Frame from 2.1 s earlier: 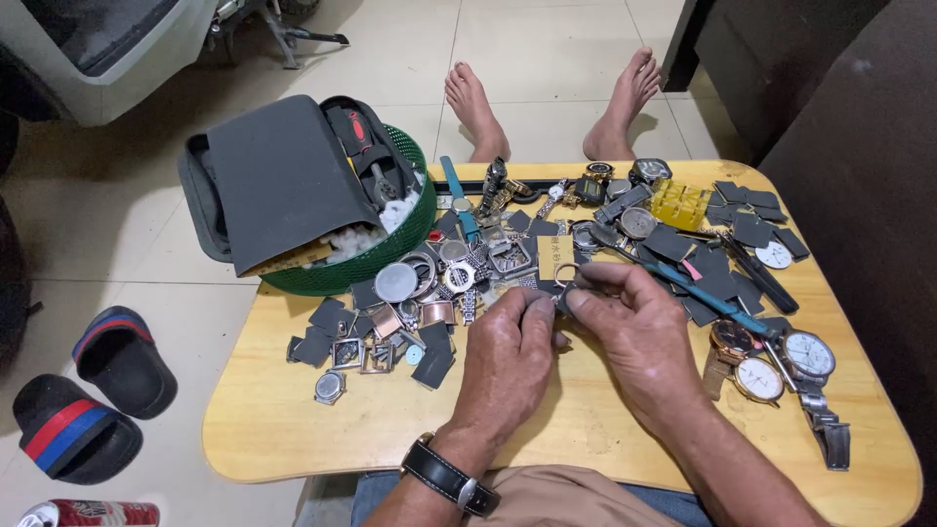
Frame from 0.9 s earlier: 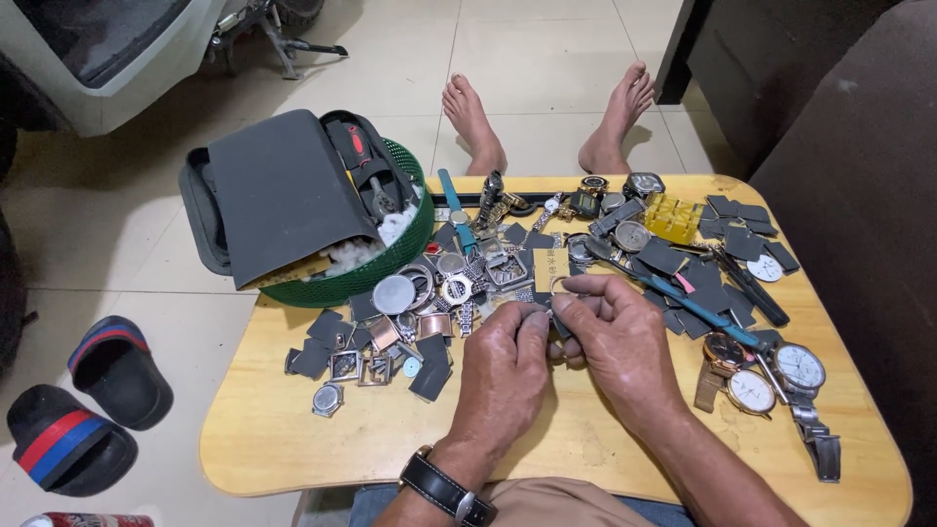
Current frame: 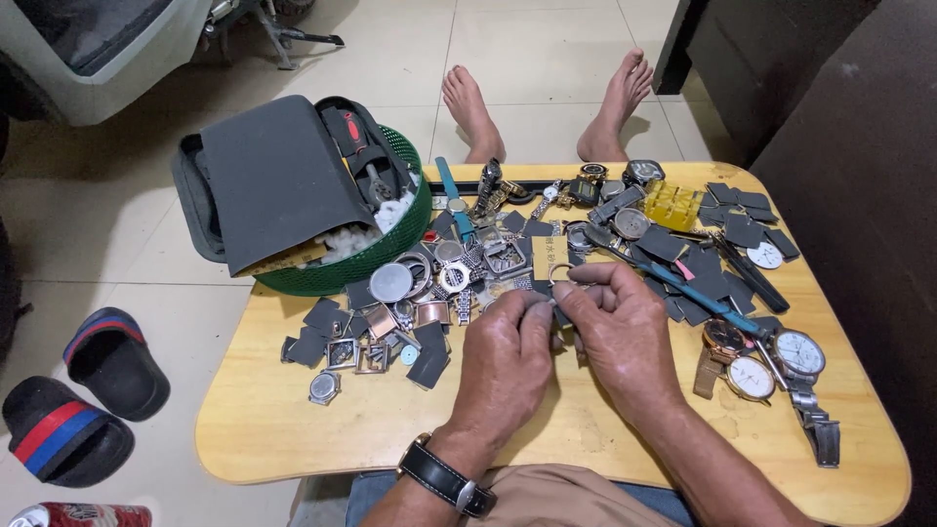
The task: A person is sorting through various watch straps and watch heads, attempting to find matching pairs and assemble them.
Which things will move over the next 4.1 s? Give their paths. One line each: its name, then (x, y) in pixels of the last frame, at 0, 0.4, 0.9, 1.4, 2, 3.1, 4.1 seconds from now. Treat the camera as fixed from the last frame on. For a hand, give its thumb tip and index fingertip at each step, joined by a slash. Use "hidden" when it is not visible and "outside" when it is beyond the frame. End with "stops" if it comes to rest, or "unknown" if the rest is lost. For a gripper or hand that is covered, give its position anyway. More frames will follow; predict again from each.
left hand: (546, 312)/(558, 319) (550, 315)/(559, 323) (543, 310)/(555, 317) (540, 306)/(551, 314) (537, 302)/(548, 302) (543, 308)/(555, 324) (540, 308)/(554, 314)

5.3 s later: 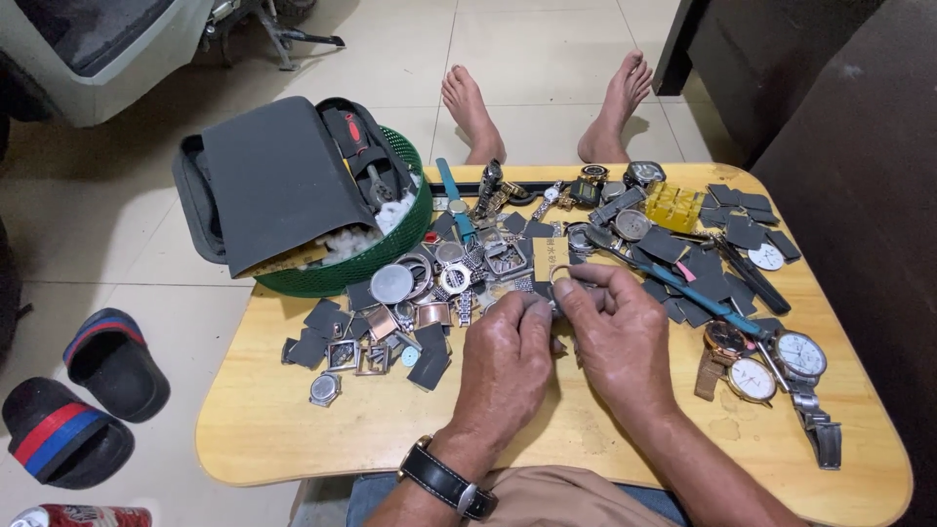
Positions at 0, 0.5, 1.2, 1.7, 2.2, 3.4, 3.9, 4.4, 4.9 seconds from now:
small dark sandpaper piece: (562, 302) (558, 307) (558, 308) (560, 300) (563, 303) (563, 301) (586, 292) (560, 303) (557, 310)
right hand: (560, 292)/(569, 273) (559, 297)/(563, 276) (561, 297)/(562, 284) (564, 290)/(567, 279) (567, 294)/(572, 283) (567, 293)/(567, 284) (595, 278)/(593, 267) (563, 294)/(565, 284) (559, 300)/(563, 285)

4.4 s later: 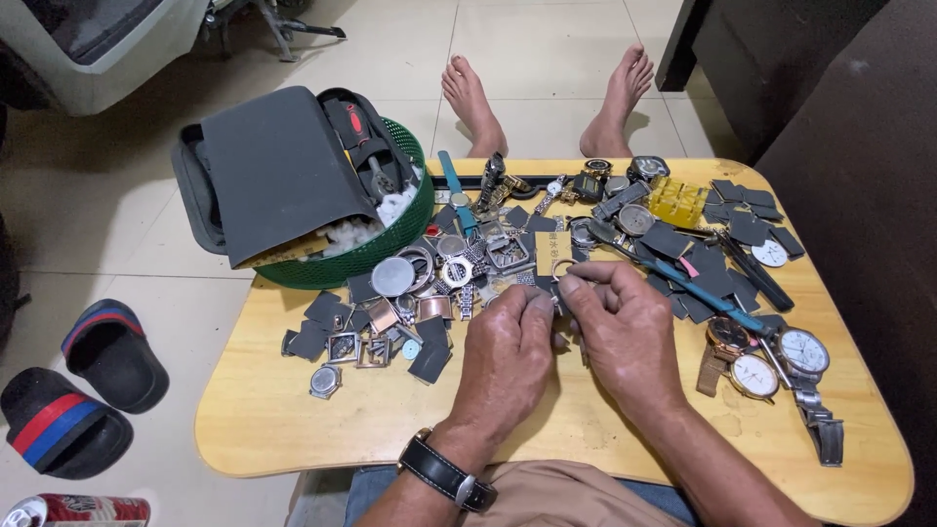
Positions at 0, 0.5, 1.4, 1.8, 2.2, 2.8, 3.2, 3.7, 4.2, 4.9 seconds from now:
small dark sandpaper piece: (562, 297) (558, 304) (584, 284) (564, 295) (564, 296) (568, 292) stops
right hand: (565, 288)/(567, 278) (561, 294)/(565, 279) (595, 272)/(595, 262) (569, 287)/(567, 273) (569, 291)/(566, 279) (571, 286)/(571, 266) (577, 277)/(574, 264) (584, 278)/(582, 262) (580, 284)/(576, 269) (580, 282)/(579, 272)

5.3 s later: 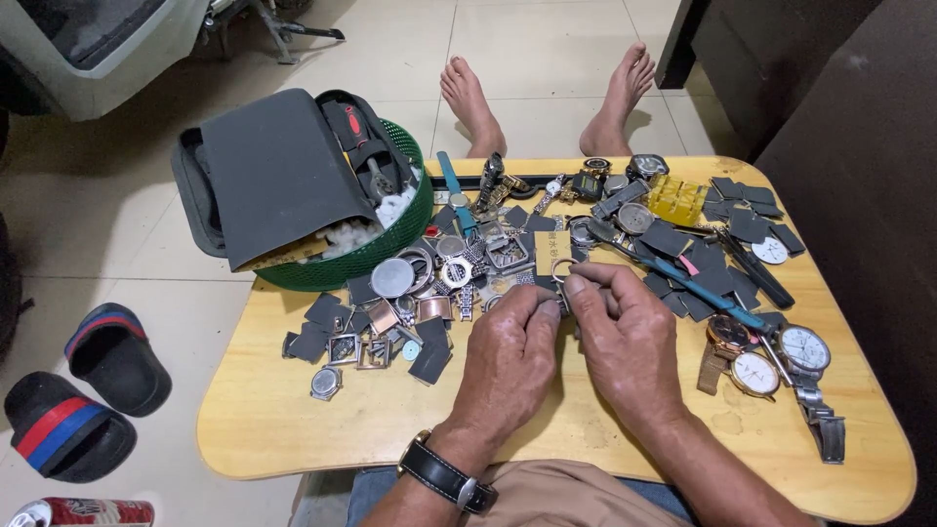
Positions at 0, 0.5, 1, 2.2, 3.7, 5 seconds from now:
left hand: (551, 311)/(561, 316) (555, 311)/(565, 315) (552, 311)/(562, 316) (577, 312)/(572, 339) (554, 308)/(573, 317) (569, 319)/(565, 339)
right hand: (571, 288)/(572, 275) (573, 287)/(571, 268) (572, 290)/(572, 272) (584, 282)/(576, 270) (591, 273)/(585, 261) (578, 272)/(566, 265)

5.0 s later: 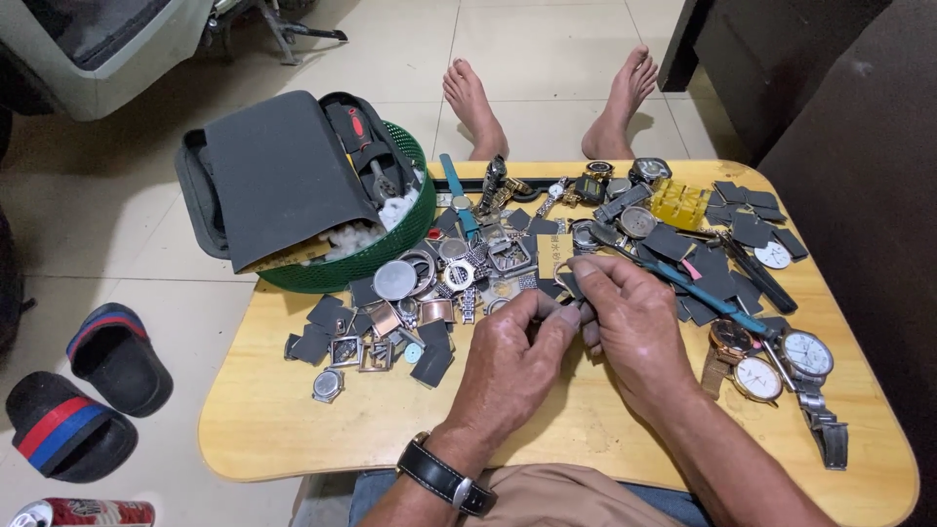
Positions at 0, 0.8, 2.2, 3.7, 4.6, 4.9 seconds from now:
small silver metal watch case: (575, 306) (575, 301) (561, 302) (557, 298) stops
small dark sandpaper piece: (571, 284) (585, 274) (568, 298) stops
left hand: (570, 319)/(567, 340) (565, 314)/(576, 328) (544, 303)/(565, 307) (550, 308)/(564, 309) (538, 296)/(560, 312) (542, 297)/(564, 316)
right hand: (580, 272)/(568, 265) (597, 266)/(596, 251) (575, 287)/(582, 266) (574, 292)/(568, 281) stops

